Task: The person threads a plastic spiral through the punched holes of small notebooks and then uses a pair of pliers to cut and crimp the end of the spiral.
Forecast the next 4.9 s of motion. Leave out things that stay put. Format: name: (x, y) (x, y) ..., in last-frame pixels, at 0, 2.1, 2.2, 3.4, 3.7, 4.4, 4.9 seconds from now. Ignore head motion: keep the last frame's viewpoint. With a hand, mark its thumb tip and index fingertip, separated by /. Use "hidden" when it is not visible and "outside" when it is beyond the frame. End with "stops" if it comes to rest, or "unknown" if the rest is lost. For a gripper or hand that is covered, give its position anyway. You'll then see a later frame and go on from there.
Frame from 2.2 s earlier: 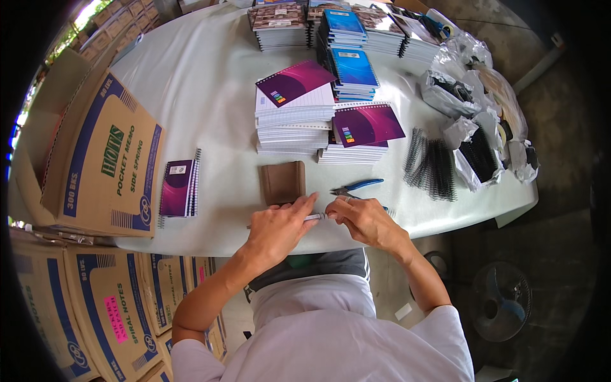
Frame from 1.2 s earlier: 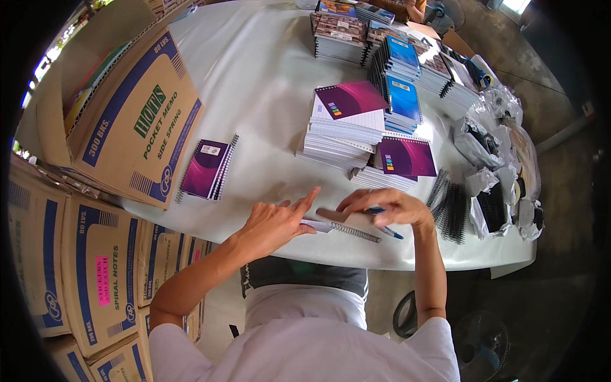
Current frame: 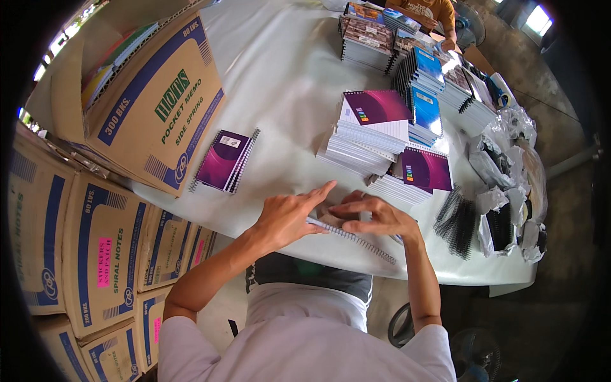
brown rubber pad: (334, 217) (330, 187) stops
blue-handled pliers: (395, 236) (395, 236) (395, 236) (395, 236) (361, 243) (337, 250) (389, 229)
small purple notebook: (313, 223) (306, 222) (306, 222) (311, 193) (333, 200) (326, 201) (225, 158)
black plastic spiral: (351, 237) (317, 223) (317, 223) (311, 187) (341, 205) (337, 206) (242, 158)
left hand: (321, 232)/(331, 178) (302, 223)/(310, 193) (302, 222)/(311, 194) (299, 206)/(301, 177) (331, 223)/(335, 194) (313, 221)/(332, 197) (239, 195)/(243, 154)
right hand: (350, 234)/(337, 215) (310, 233)/(317, 217) (311, 231)/(317, 218) (388, 227)/(398, 203) (360, 253)/(367, 229) (347, 254)/(338, 244) (387, 213)/(388, 196)

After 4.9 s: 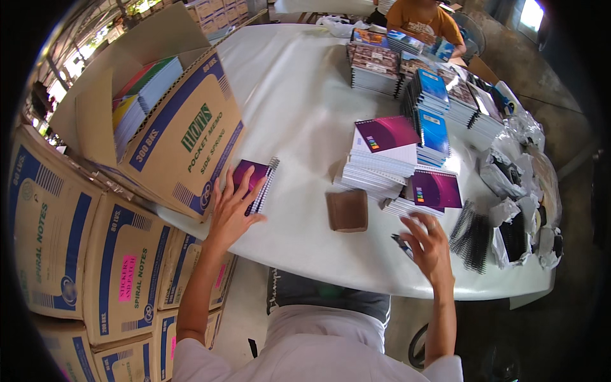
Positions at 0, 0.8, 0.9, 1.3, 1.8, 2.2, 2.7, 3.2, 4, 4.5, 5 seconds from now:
small purple notebook: (387, 136) (387, 145) (387, 144) (387, 140) (387, 141) (386, 137) (386, 136) (392, 114) (352, 251) (350, 262) (346, 264)
left hand: (263, 219)/(265, 181) (311, 201)/(328, 181) (313, 201)/(330, 182) (313, 203)/(330, 184) (339, 167)/(342, 142) (355, 152)/(345, 129) (359, 152)/(340, 118) (364, 143)/(337, 114) (332, 255)/(341, 218) (333, 262)/(318, 217) (366, 273)/(380, 248)
right hand: (402, 232)/(403, 215) (373, 159)/(356, 135) (372, 158)/(355, 135) (373, 153)/(354, 133) (373, 153)/(355, 136) (376, 151)/(355, 133) (374, 148)/(356, 128) (391, 124)/(390, 112) (372, 256)/(381, 245) (358, 269)/(368, 261) (437, 242)/(436, 232)

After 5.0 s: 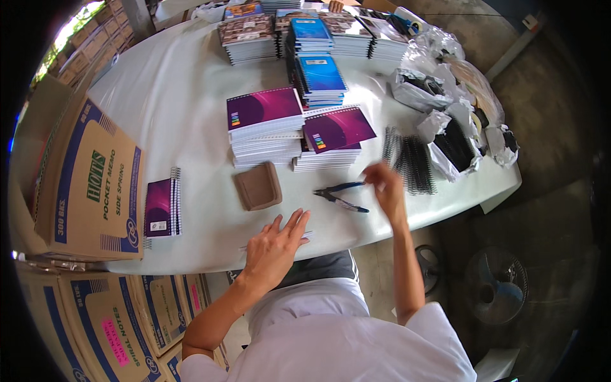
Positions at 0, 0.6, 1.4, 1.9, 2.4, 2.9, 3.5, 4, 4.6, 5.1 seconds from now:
brown rubber pad: (258, 186) (258, 186) (258, 186) (258, 186) (289, 193) (294, 224) (296, 226) (301, 217) (280, 219) (270, 224)
small purple notebook: (278, 240) (276, 233) (277, 233) (274, 243) (267, 242) (265, 241) (262, 239) (269, 235) (267, 237) (261, 236)
black plastic spiral: hidden (401, 147) (331, 221) (328, 236) (318, 246) (321, 233) (321, 231) (322, 223) (312, 234) (302, 229)
left hand: (303, 240)/(304, 211) (299, 236)/(298, 206) (301, 234)/(301, 205) (302, 253)/(309, 230) (283, 254)/(272, 201) (289, 243)/(281, 191) (287, 243)/(275, 188) (281, 242)/(270, 197) (276, 244)/(261, 191) (275, 242)/(253, 187)
right hand: (369, 181)/(364, 172) (405, 123)/(399, 127) (321, 231)/(319, 220) (325, 211)/(313, 204) (293, 214)/(284, 191) (313, 222)/(300, 218) (314, 225)/(295, 220) (315, 218)/(300, 209) (298, 230)/(281, 219) (292, 231)/(273, 221)

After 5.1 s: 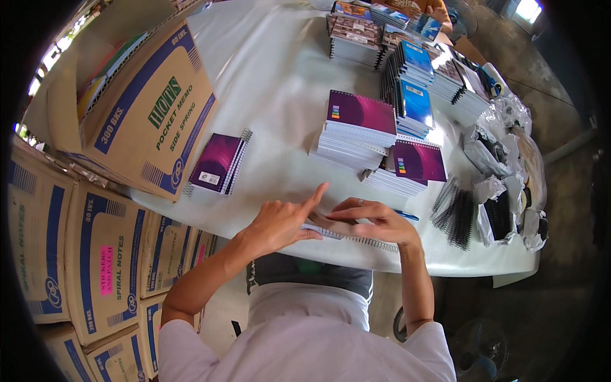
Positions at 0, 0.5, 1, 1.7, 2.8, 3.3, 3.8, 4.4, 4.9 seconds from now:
brown rubber pad: (332, 223) (322, 224) (312, 214) (305, 211) (326, 193) stops
blue-handled pliers: (402, 215) (402, 215) (402, 215) (402, 215) (402, 215) (391, 218) (349, 255) (383, 219) (387, 216)
small purple notebook: (311, 229) (309, 228) (306, 228) (310, 226) (303, 223) (324, 210) (330, 209) (261, 164) (239, 148)
black plastic spiral: (355, 238) (347, 239) (336, 240) (329, 237) (321, 218) (328, 212) (337, 211) (272, 167) (228, 147)
left hand: (321, 240)/(322, 181) (307, 234)/(310, 174) (310, 236)/(301, 171) (310, 232)/(287, 168) (307, 231)/(313, 205) (318, 229)/(326, 196) (312, 240)/(338, 205) (249, 194)/(266, 162) (183, 136)/(206, 114)
right hand: (350, 236)/(332, 220) (340, 229)/(324, 214) (326, 226)/(317, 211) (320, 226)/(310, 210) (310, 229)/(317, 220) (390, 236)/(399, 214) (345, 270)/(347, 243) (382, 230)/(383, 213) (258, 166)/(248, 143)

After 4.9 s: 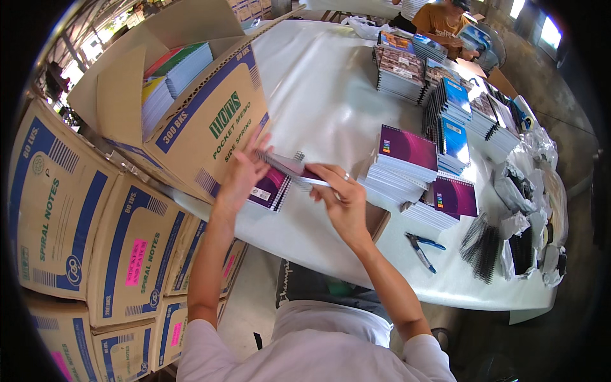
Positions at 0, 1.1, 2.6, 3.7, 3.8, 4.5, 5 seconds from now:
small purple notebook: (294, 170) (271, 176) stops
small purple notebook: (409, 148) (408, 153) (394, 186) (362, 251) stops
black plastic spiral: (284, 167) (288, 177) (285, 183) stops
black plastic spiral: hidden hidden hidden (472, 226) (470, 226) (407, 259) (410, 262)
left hand: (241, 150)/(262, 132) (284, 180)/(290, 159) (369, 171)/(381, 169) (378, 262)/(393, 236) stops
right hand: (311, 189)/(305, 167) (392, 167)/(380, 155) (378, 223)/(386, 184) (478, 214)/(480, 219) (477, 214)/(480, 218) (399, 265)/(400, 252) (401, 265)/(401, 254)

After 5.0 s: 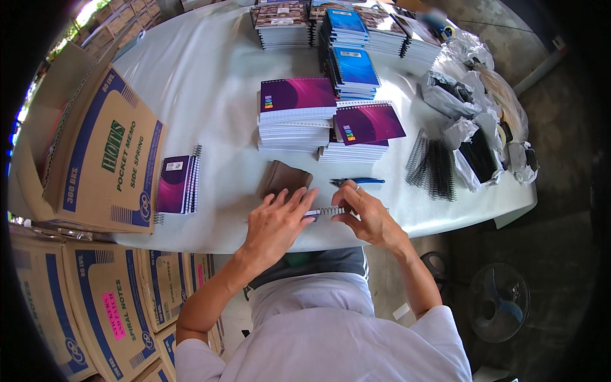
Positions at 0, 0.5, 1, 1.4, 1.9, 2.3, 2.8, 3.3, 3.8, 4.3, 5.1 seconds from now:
brown rubber pad: (285, 180) (285, 180) (314, 179) (307, 207) (304, 203) (289, 201) (289, 194) (280, 205) (276, 203) (273, 198) (251, 194)
small purple notebook: (288, 216) (284, 227) (275, 225) (268, 222) (264, 219) (262, 216) (274, 210) (267, 210) (271, 212) (286, 212) (285, 211)
black plastic spiral: (346, 210) (335, 224) (335, 224) (328, 226) (317, 223) (317, 222) (306, 205) (305, 219) (306, 219) (303, 210) (297, 211)
left hand: (311, 221)/(315, 190) (314, 238)/(320, 212) (287, 237)/(288, 187) (288, 229)/(287, 177) (288, 227)/(281, 173) (283, 225)/(271, 169) (275, 220)/(259, 163) (275, 215)/(247, 161) (276, 220)/(253, 167) (275, 220)/(243, 166) (272, 217)/(227, 169)
right hand: (336, 216)/(332, 205) (333, 205)/(325, 196) (328, 200)/(316, 178) (336, 213)/(316, 205) (331, 209)/(310, 203) (319, 207)/(300, 201) (311, 201)/(292, 196) (307, 199)/(286, 195) (309, 208)/(290, 201) (297, 203)/(282, 197) (274, 204)/(262, 193)

